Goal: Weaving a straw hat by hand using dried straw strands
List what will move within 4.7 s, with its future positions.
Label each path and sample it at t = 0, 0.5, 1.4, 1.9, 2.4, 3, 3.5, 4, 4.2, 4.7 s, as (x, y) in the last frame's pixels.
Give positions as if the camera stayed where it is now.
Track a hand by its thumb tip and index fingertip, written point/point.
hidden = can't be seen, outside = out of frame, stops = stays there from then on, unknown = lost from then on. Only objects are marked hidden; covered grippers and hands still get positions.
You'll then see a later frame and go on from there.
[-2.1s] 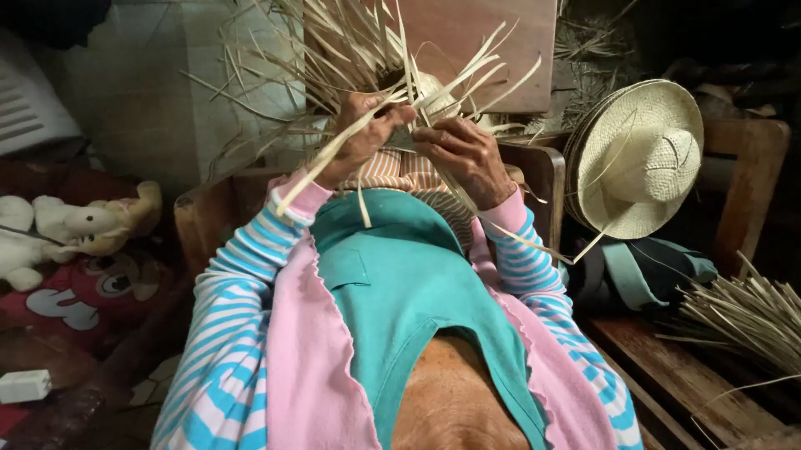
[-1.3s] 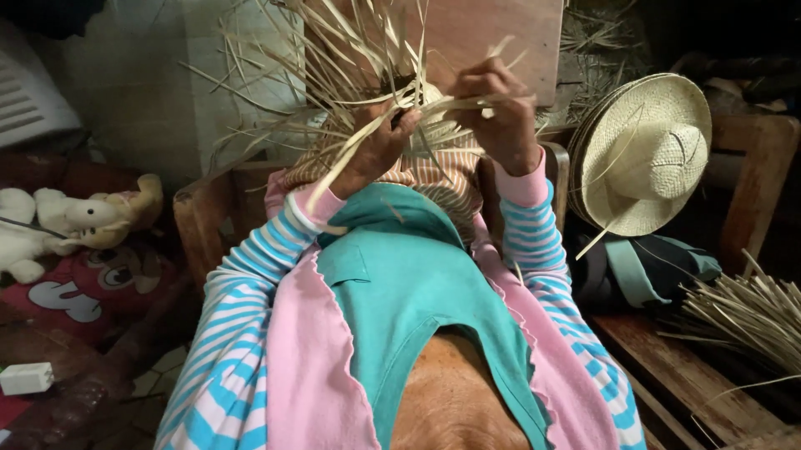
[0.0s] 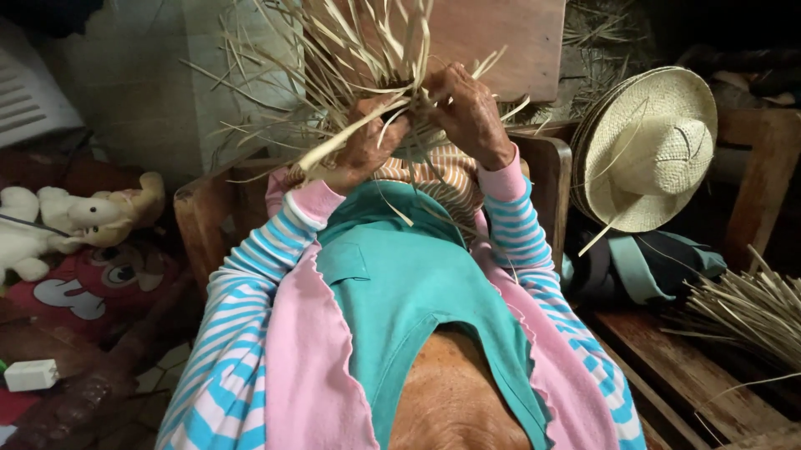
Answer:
partly woven straw hat with loose strands: (413, 100) (412, 98) (417, 102) (450, 48) (420, 23) (418, 29) (427, 31) (432, 40) (430, 49) (421, 50)
left hand: (410, 115)/(407, 106) (411, 117)/(411, 107) (418, 110)/(406, 112) (404, 52)/(442, 56) (383, 44)/(399, 25) (418, 50)/(408, 52) (411, 58)/(408, 52) (420, 63)/(408, 72) (407, 76)/(395, 88) (411, 54)/(396, 67)
right hand: (433, 109)/(434, 101) (417, 104)/(422, 99) (416, 146)/(412, 150) (462, 121)/(443, 123) (436, 41)/(424, 30) (436, 34)/(435, 40) (408, 85)/(411, 45) (424, 88)/(422, 71) (427, 99)/(423, 84) (348, 224)/(344, 223)

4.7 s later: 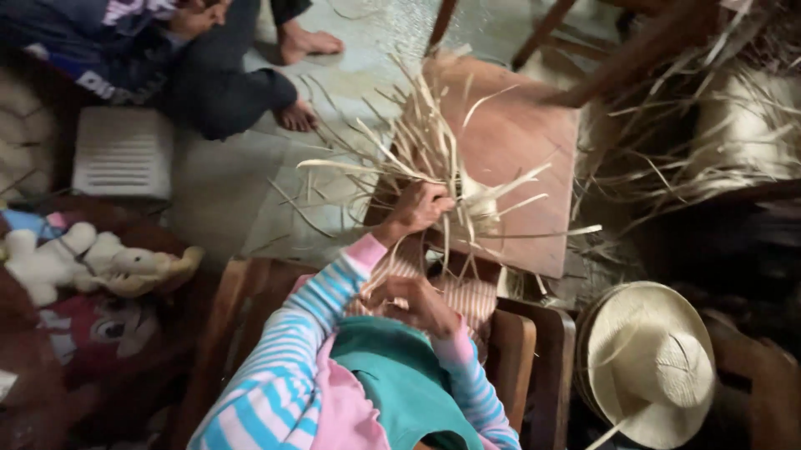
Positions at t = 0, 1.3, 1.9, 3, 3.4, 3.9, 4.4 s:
partly woven straw hat with loose strands: (463, 200) (484, 181) (472, 160) (471, 170) (471, 173) (471, 182) (472, 189)
left hand: (456, 199)/(442, 205) (522, 139)/(544, 138) (458, 130)/(452, 142) (461, 179)/(456, 171) (464, 189)/(460, 187) (466, 208)/(460, 211) (469, 213)/(462, 213)
right hand: (376, 304)/(372, 304) (636, 225)/(615, 191) (465, 185)/(472, 190) (469, 194)/(462, 189) (467, 191)/(463, 190) (464, 199)/(469, 200) (475, 210)/(472, 219)

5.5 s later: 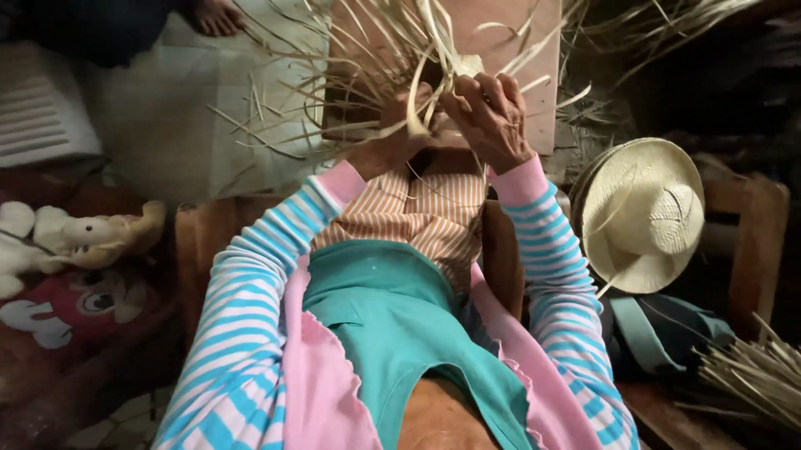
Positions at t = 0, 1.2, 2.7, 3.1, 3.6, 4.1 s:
left hand: (435, 95)/(430, 100) (445, 112)/(446, 108) (438, 103)/(437, 113) (448, 106)/(441, 113) (451, 108)/(446, 108) (444, 101)/(444, 103)
right hand: (456, 87)/(450, 96) (461, 104)/(470, 113) (443, 98)/(445, 97) (456, 108)/(468, 101) (455, 95)/(463, 96) (461, 91)/(454, 99)

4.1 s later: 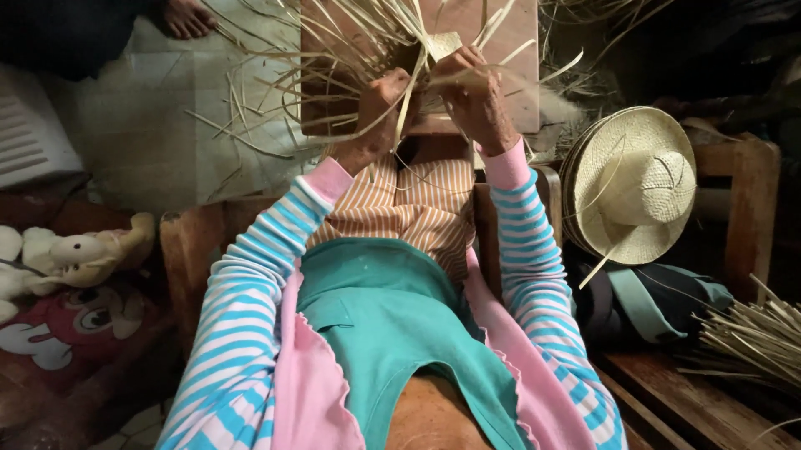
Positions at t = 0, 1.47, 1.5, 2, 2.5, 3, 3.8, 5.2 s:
partly woven straw hat with loose strands: (428, 53) (425, 50) (425, 48) (433, 61) (433, 71) stops
left hand: (419, 84)/(418, 87) (417, 76)/(414, 90) (418, 77)/(417, 87) (425, 83)/(426, 90) (425, 96)/(416, 107) (426, 101)/(428, 95) (421, 97)/(404, 93) (404, 65)/(398, 61)
right hand: (433, 73)/(427, 82) (449, 70)/(439, 72) (444, 72)/(437, 72) (425, 89)/(424, 88) (457, 66)/(463, 76) (441, 93)/(440, 84) (428, 126)/(425, 130) (454, 108)/(471, 69)

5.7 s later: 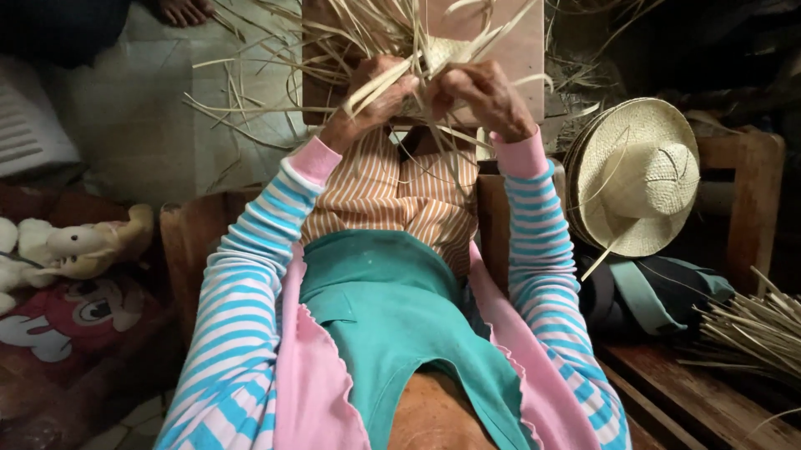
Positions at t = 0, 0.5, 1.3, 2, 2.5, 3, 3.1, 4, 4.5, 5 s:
partly woven straw hat with loose strands: (433, 60) (434, 58) (438, 61) (437, 59) (441, 62) (440, 64) (441, 65) (435, 65) (441, 65) (438, 76)
left hand: (413, 75)/(405, 89) (415, 76)/(410, 84) (419, 91)/(417, 96) (427, 103)/(420, 100) (435, 94)/(429, 94) (436, 99)/(437, 93) (435, 97)/(433, 101) (430, 94)/(421, 106) (397, 90)/(399, 92) (418, 96)/(415, 92)
right hand: (446, 77)/(433, 99) (427, 80)/(423, 83) (421, 96)/(422, 96) (452, 59)/(459, 75) (446, 86)/(450, 91) (456, 73)/(470, 85) (457, 73)/(473, 82) (432, 87)/(436, 80) (435, 87)/(436, 91) (430, 128)/(422, 126)

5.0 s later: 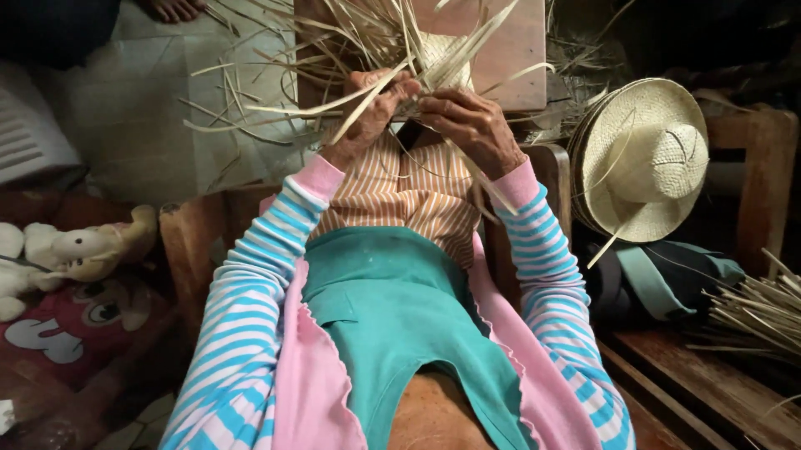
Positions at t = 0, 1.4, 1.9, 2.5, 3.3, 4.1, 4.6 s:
partly woven straw hat with loose strands: (432, 65) (424, 63) (417, 69) (415, 78) (422, 85) (431, 75) (430, 60)
left hand: (412, 87)/(409, 83) (423, 87)/(424, 86) (417, 104)/(410, 112) (416, 105)/(414, 91) (424, 110)/(386, 94) (428, 101)/(409, 97) (422, 95)/(408, 91)
right hand: (424, 120)/(416, 118) (412, 100)/(411, 93) (422, 64)/(433, 82) (438, 95)/(428, 88) (418, 135)/(415, 140) (434, 129)/(422, 133) (434, 102)/(423, 84)

